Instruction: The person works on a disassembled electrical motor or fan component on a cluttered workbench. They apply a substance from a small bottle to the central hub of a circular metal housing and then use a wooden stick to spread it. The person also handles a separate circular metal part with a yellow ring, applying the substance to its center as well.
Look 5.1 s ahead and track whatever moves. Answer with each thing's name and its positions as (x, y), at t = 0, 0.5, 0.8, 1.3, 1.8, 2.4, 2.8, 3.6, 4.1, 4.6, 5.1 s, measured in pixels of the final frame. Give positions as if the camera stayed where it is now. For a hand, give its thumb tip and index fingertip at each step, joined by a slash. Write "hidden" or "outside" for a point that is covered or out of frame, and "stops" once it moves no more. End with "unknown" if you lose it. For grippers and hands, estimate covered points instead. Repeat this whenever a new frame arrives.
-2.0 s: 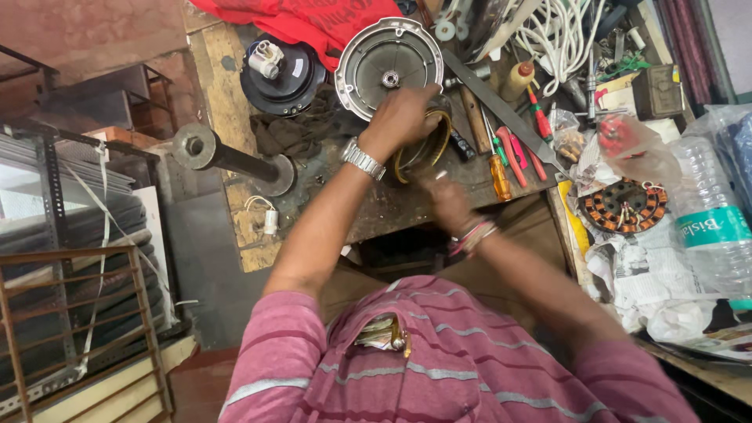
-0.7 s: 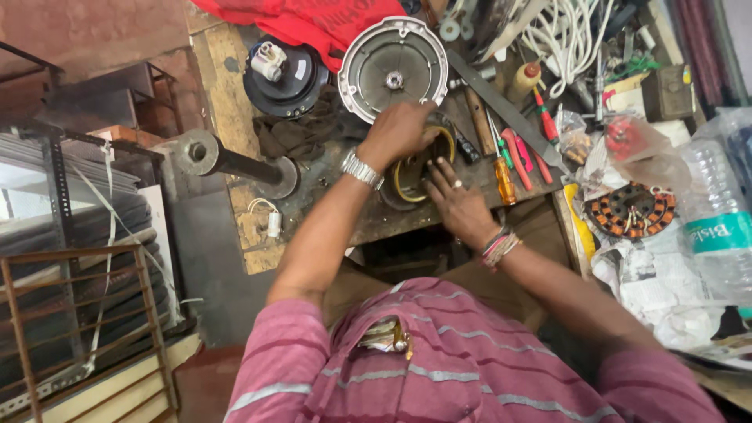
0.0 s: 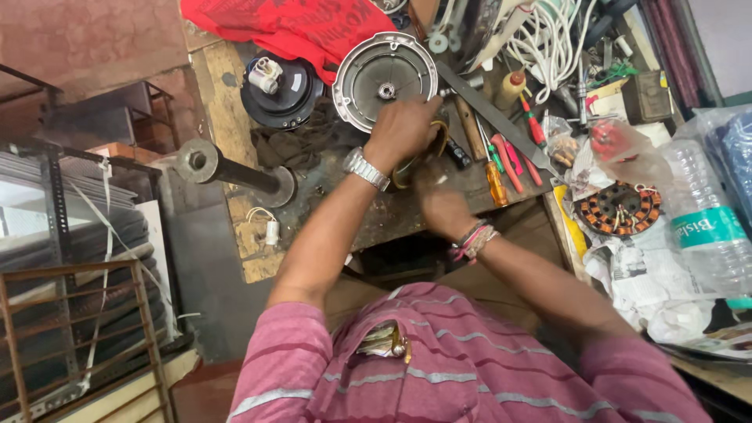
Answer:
right hand: (424, 197)/(415, 170) (408, 215)/(398, 175) (423, 204)/(412, 172) (417, 216)/(405, 176) (442, 192)/(429, 165) (410, 217)/(400, 184) (411, 213)/(399, 175) (407, 216)/(405, 179) (403, 186)/(409, 179) (416, 224)/(408, 183) (429, 225)/(414, 183)

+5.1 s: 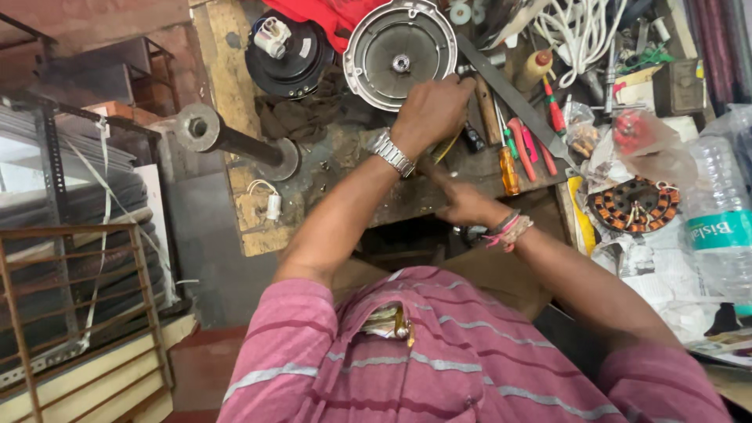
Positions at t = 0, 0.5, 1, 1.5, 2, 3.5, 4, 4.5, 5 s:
left hand: (459, 105)/(463, 91) (460, 110)/(462, 93) (462, 104)/(466, 84) (457, 107)/(456, 84) (454, 101)/(446, 63) (463, 105)/(464, 93) (464, 105)/(465, 94) (461, 107)/(461, 95) (459, 108)/(460, 90)
right hand: (439, 209)/(427, 164) (460, 176)/(443, 144) (445, 197)/(432, 159) (431, 204)/(420, 164) (438, 170)/(432, 161) (432, 214)/(427, 164) (462, 178)/(450, 140) (451, 184)/(450, 150) (461, 181)/(452, 151)

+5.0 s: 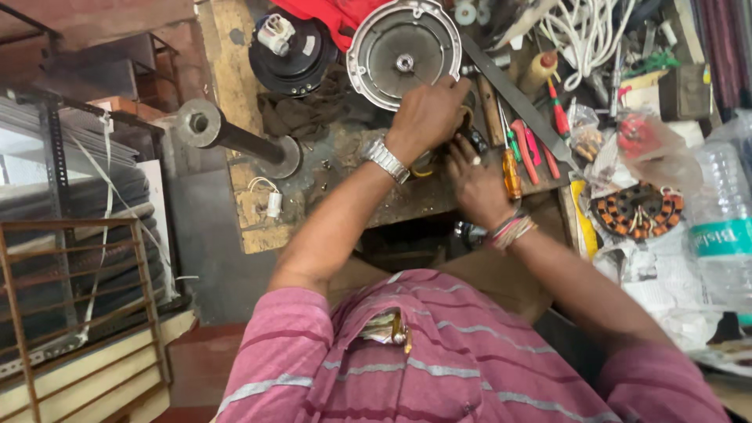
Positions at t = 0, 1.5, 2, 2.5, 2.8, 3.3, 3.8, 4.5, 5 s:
round metal motor cover with yellow ring: (437, 147) (431, 136) (430, 131) (426, 129) (429, 131) (426, 125) (425, 142) (425, 139) (417, 133)
small dark piece of sandpaper: hidden hidden hidden hidden hidden hidden hidden (427, 151) (492, 148)
left hand: (458, 108)/(460, 90) (449, 95)/(445, 75) (447, 96)/(444, 79) (450, 101)/(445, 87) (448, 99)/(445, 80) (446, 97)/(445, 80) (449, 99)/(446, 86) (451, 94)/(451, 83) (431, 103)/(425, 80)
right hand: (458, 182)/(450, 151) (421, 192)/(410, 156) (426, 197)/(409, 155) (439, 171)/(424, 146) (423, 195)/(409, 153) (438, 173)/(420, 146) (450, 158)/(440, 140) (419, 177)/(418, 159) (499, 145)/(498, 138)

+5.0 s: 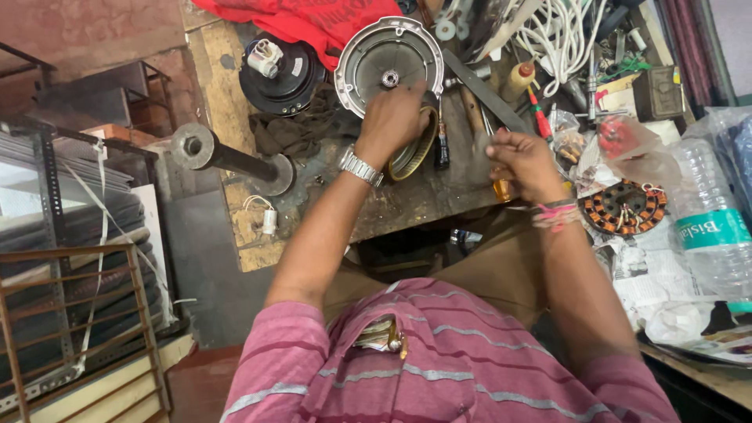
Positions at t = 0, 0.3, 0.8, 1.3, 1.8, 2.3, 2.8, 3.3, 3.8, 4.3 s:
round metal motor cover with yellow ring: (412, 143) (406, 142) (406, 166) (407, 165) (407, 165) (407, 165) (406, 165) (419, 158) (425, 164) (414, 156)
dark brown rag: (291, 132) (291, 132) (291, 132) (298, 123) (438, 205) (435, 206) (435, 174) (420, 179) (486, 125) (429, 207)
small dark piece of sandpaper: (485, 155) (555, 98) stops
left hand: (424, 114)/(418, 92) (414, 111)/(403, 90) (376, 146)/(367, 136) (305, 126)/(293, 121) (403, 217)/(408, 198) (435, 221)/(431, 196) (371, 169)/(368, 168) (390, 174)/(387, 168) (413, 154)/(410, 154) (386, 152)/(383, 155)
right hand: (492, 152)/(491, 145) (572, 129)/(592, 107) (451, 206)/(447, 194) (443, 211)/(438, 199) (417, 202)/(408, 180) (448, 203)/(456, 177) (452, 171)/(455, 159) (418, 194)/(420, 186) (457, 159)/(447, 145) (446, 206)/(435, 183)

